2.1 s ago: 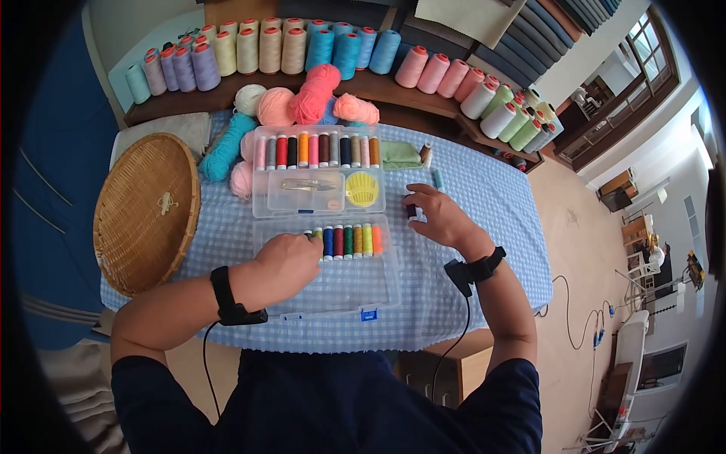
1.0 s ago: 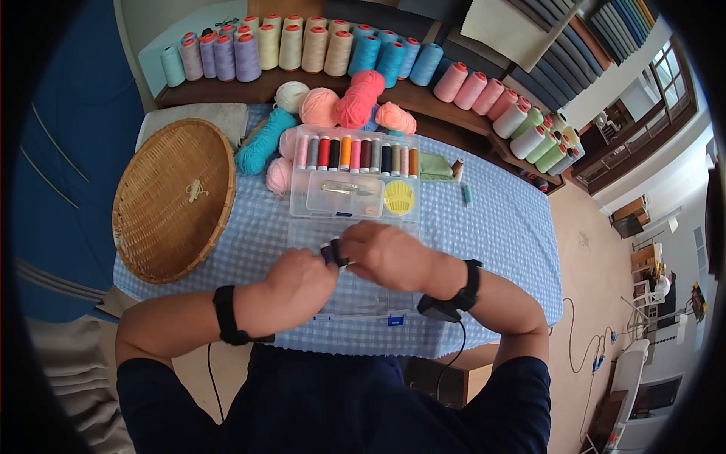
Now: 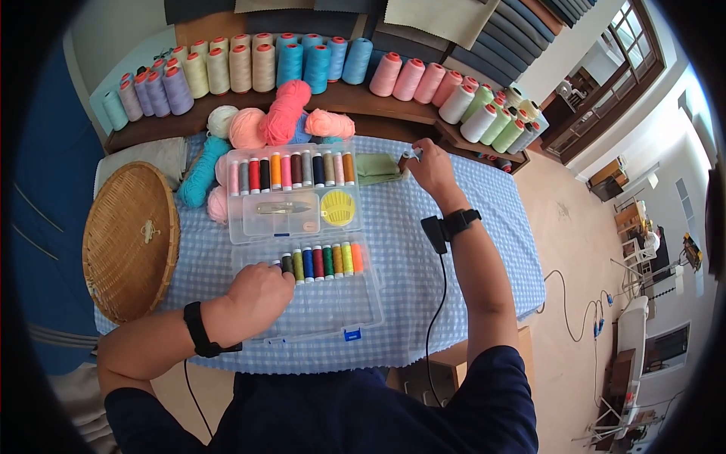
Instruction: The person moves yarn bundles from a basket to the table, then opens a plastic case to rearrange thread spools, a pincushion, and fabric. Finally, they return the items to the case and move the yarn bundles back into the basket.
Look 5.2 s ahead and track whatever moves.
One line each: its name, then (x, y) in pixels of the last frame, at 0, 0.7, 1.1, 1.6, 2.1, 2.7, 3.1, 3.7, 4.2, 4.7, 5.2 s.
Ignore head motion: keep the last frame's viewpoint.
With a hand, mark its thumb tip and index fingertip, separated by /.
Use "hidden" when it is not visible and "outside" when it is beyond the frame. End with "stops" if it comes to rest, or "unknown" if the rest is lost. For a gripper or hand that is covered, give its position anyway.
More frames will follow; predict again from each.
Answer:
purple thread spool: (277, 267) (267, 280) (267, 280) (267, 280) (267, 280) (267, 280) (267, 280) (262, 271) (259, 263) stops
dark gray thread spool: (287, 264) (287, 264) (287, 264) (287, 264) (287, 264) (287, 264) (287, 264) (279, 263) (272, 261) stops
brown thread spool: (404, 162) (268, 261) (245, 270) (255, 273) (253, 265) hidden hidden (244, 267) stops
light blue thread spool: (376, 204) (281, 259) (281, 250) (263, 266) (263, 270) hidden hidden hidden (253, 266) stops
white thread spool: (406, 169) (406, 169) (406, 169) (406, 169) (406, 169) (406, 169) (406, 169) (408, 172) (368, 202) (323, 245) (284, 282)
left hand: (286, 298)/(275, 290) (269, 325)/(258, 323) (254, 310)/(253, 306) (254, 303)/(251, 301) (259, 300)/(260, 292) (256, 297)/(257, 290) (258, 292)/(257, 291) (291, 294)/(293, 278) (288, 299)/(297, 280) (267, 315)/(274, 299) (270, 312)/(272, 289)
right hand: (413, 160)/(418, 146) (272, 272)/(277, 257) (283, 264)/(277, 239) (271, 278)/(270, 256) (270, 283)/(278, 265) (285, 288)/(281, 279) (336, 227)/(337, 221) (408, 180)/(408, 165) (369, 218)/(368, 189) (295, 290)/(283, 272) (294, 287)/(291, 277)

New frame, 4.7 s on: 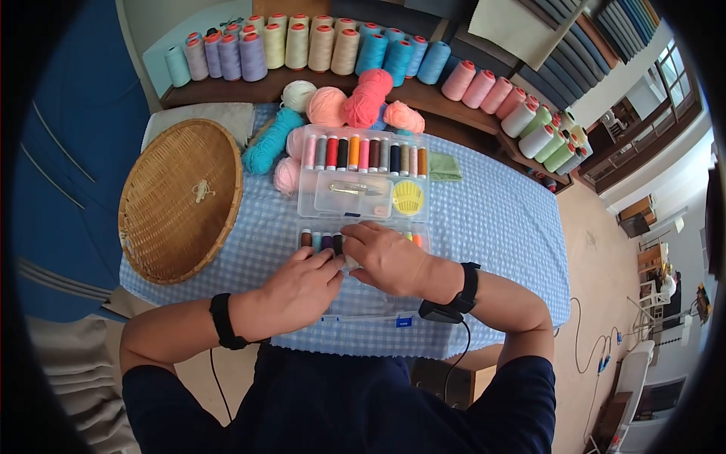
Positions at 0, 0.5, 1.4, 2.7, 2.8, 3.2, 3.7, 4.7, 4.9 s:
white thread spool: (394, 229) (347, 261) (350, 244) (350, 244) (350, 244) (350, 244) (350, 244) hidden hidden
folded green cloth: (445, 167) (445, 167) (438, 167) (374, 268) (367, 276) (358, 290) (359, 289) hidden hidden
clear tray of spools and sewing tools: (364, 176) (364, 176) (364, 176) (364, 176) (364, 176) (364, 176) (364, 176) (365, 274) (365, 276)
left hand: (324, 292)/(335, 276) (327, 288)/(334, 266) (332, 262)/(323, 258) (356, 260)/(357, 238) (336, 272)/(341, 253) (320, 292)/(320, 286) (299, 204)/(289, 205) (295, 303)/(284, 308) (295, 306)/(282, 311)
right hand: (358, 270)/(351, 250) (355, 267)/(355, 257) (452, 168)/(452, 158) (397, 265)/(393, 254) (392, 270)/(389, 255) (380, 288)/(387, 274) (424, 199)/(436, 205) (431, 291)/(443, 296) (432, 300)/(445, 304)

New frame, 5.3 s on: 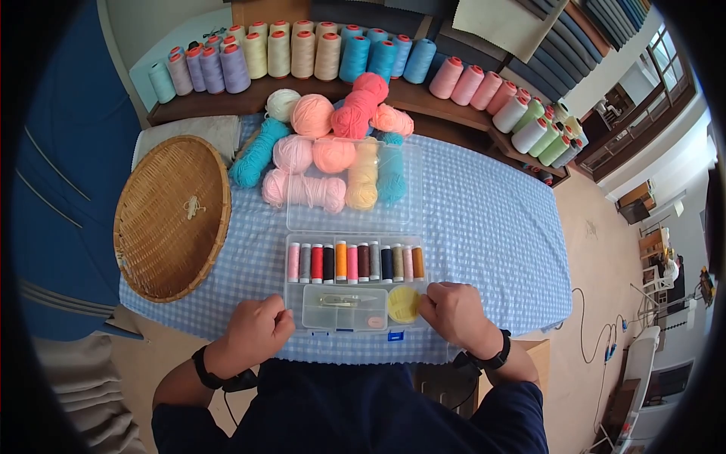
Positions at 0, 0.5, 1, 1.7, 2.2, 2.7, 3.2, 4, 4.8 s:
clear tray of spools and sewing tools: (355, 284) (352, 248) (352, 248) (352, 248) (357, 245) (394, 264) (466, 222) hidden (459, 152)
clear plastic case with blue latches: (355, 285) (356, 279) (351, 251) (353, 250) (355, 248) (391, 265) (468, 226) hidden (459, 155)
round woven basket: (172, 218) (172, 218) (172, 218) (172, 218) (172, 218) (172, 218) (172, 218) (275, 258) (345, 284)
left hand: (288, 314)/(277, 318) (287, 310)/(280, 301) (266, 272)/(264, 266) (322, 316)/(342, 284) (317, 313)/(337, 288) (342, 336)/(363, 306) (392, 315)/(417, 284) (231, 355)/(239, 347) (259, 299)/(275, 288)
right hand: (423, 301)/(437, 305) (425, 157)/(424, 142) (410, 307)/(404, 284) (398, 309)/(395, 300) (391, 301)/(381, 270) (413, 321)/(407, 290) (484, 270)/(482, 238) unknown

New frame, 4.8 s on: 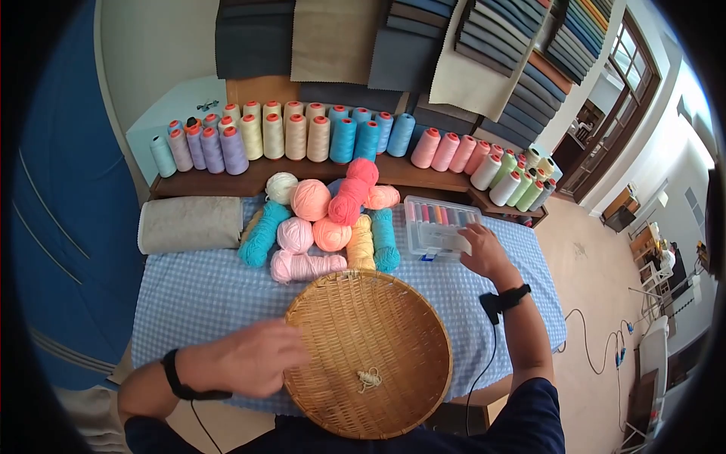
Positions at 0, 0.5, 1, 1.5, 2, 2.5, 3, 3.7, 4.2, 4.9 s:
coral red yarn skein: (353, 191) (362, 180) (331, 327) (337, 346) (339, 354) (339, 354) (339, 354) (339, 354) (339, 354) (300, 344)
peach yarn skein: (382, 196) (379, 196) (391, 333) (369, 347) (380, 353) (380, 353) (380, 353) (380, 353) (380, 353) (388, 366)
light peach yarn ball: (311, 199) (311, 199) (311, 199) (311, 199) (314, 198) (314, 197) (335, 273) (355, 382) (352, 373) (349, 372)
orange-peach yarn ball: (331, 233) (331, 233) (331, 233) (331, 233) (331, 233) (329, 233) (381, 289) (359, 332) (365, 322) (366, 329)
left hand: (286, 368)/(300, 358) (358, 217)/(351, 174) (318, 361)/(324, 322) (352, 387)/(337, 367) (311, 213)/(309, 182) (317, 211)/(317, 180) (336, 299)/(343, 240) (351, 402)/(359, 369) (349, 390)/(352, 351) (320, 386)/(354, 351)
right hand: (461, 253)/(459, 229) (375, 208)/(378, 186) (407, 351)/(398, 338) (381, 380)/(372, 369) (363, 256)/(354, 233) (336, 246)/(332, 217) (385, 308)/(378, 266) (373, 362)/(357, 321) (374, 343)/(373, 313) (384, 356)/(389, 326)

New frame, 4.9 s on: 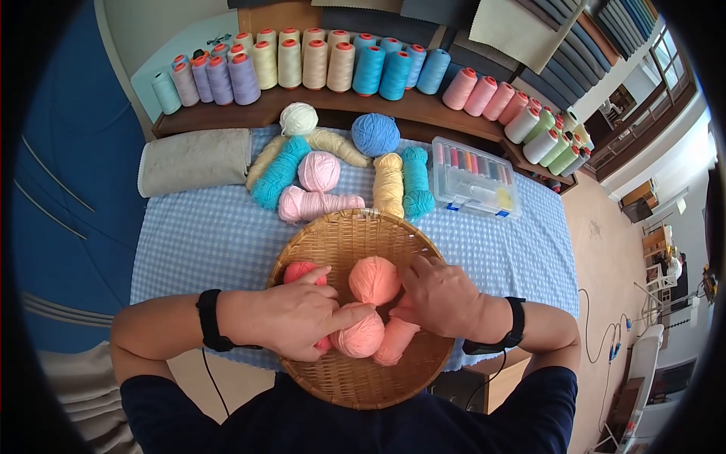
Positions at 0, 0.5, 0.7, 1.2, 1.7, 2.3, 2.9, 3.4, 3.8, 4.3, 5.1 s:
coral red yarn skein: (304, 297) (314, 309) stops
peach yarn skein: (400, 327) (419, 321) stops
pale pink yarn ball: (319, 171) (326, 167) (339, 157) (341, 249) (362, 255) stops
white yarn ball: (298, 119) (298, 119) (298, 119) (298, 119) (307, 120) (415, 259) (401, 246) (406, 255) stops
pale pink yarn skein: (320, 204) (320, 204) (320, 204) (320, 204) (320, 204) (320, 204) (320, 204) (320, 204) (329, 202) (323, 224) (339, 285)
yellow yarn skein: (388, 184) (388, 184) (388, 184) (388, 184) (388, 184) (388, 184) (388, 184) (388, 184) (393, 170) (406, 177) (389, 393)
left hand: (323, 345)/(365, 307) (322, 185)/(329, 155) (339, 182)/(337, 143) (345, 256)/(328, 228) (314, 137)/(304, 111) (400, 276)/(393, 220) (335, 344)/(371, 315) (331, 257)/(352, 240) (322, 210)/(329, 201) (317, 255)/(319, 184) (328, 325)/(332, 242)
right hand: (398, 314)/(407, 281) (380, 212)/(377, 190) (364, 198)/(364, 147) (377, 266)/(354, 242) (406, 256)/(397, 234) (408, 283)/(393, 228) (414, 264)/(387, 230) (421, 248)/(398, 223) (379, 199)/(367, 192) (407, 191)/(396, 182) (412, 400)/(384, 364)

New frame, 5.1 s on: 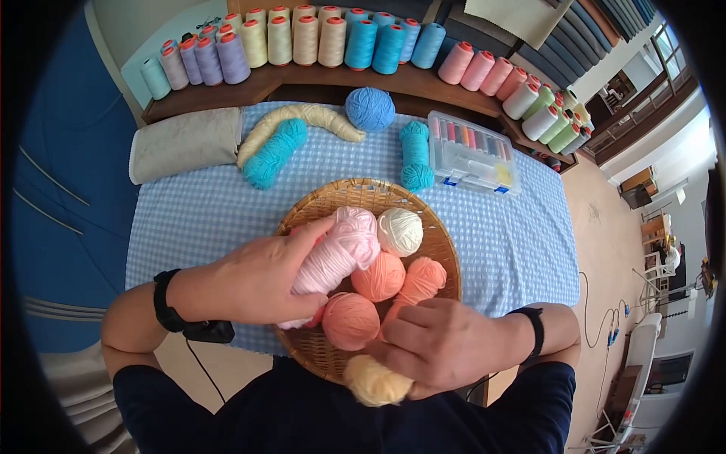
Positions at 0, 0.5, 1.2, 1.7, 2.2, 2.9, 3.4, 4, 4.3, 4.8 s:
pale pink yarn skein: (330, 261) (316, 225) (313, 202) (320, 214) stops
yellow yarn skein: (383, 378) (342, 356) (345, 365) (354, 365) stops
turquoise yarn skein: (275, 153) (275, 153) (275, 153) (281, 144) (320, 164) (364, 306) stops
turquoise yarn skein: (415, 155) (415, 155) (415, 155) (414, 150) (420, 135) (375, 281) (375, 263) stops
blue yarn ball: (370, 109) (370, 109) (370, 109) (370, 109) (370, 109) (370, 109) (370, 109) (368, 110) (391, 117) (396, 313)
left hand: (320, 304)/(324, 217) (312, 248)/(302, 190) (316, 208)/(297, 188) (274, 171)/(264, 143) (294, 221)/(298, 150) (272, 171)/(268, 158) (264, 137)/(265, 124) (265, 140)/(269, 122) stops
right hand: (410, 384)/(379, 346) (355, 380)/(331, 330) (368, 382)/(344, 340) (420, 179)/(408, 170) (430, 161)/(424, 138) (441, 288)/(422, 282) (400, 147)/(394, 113) (382, 118)/(364, 101) (396, 153)/(394, 89) (423, 351)/(389, 269)

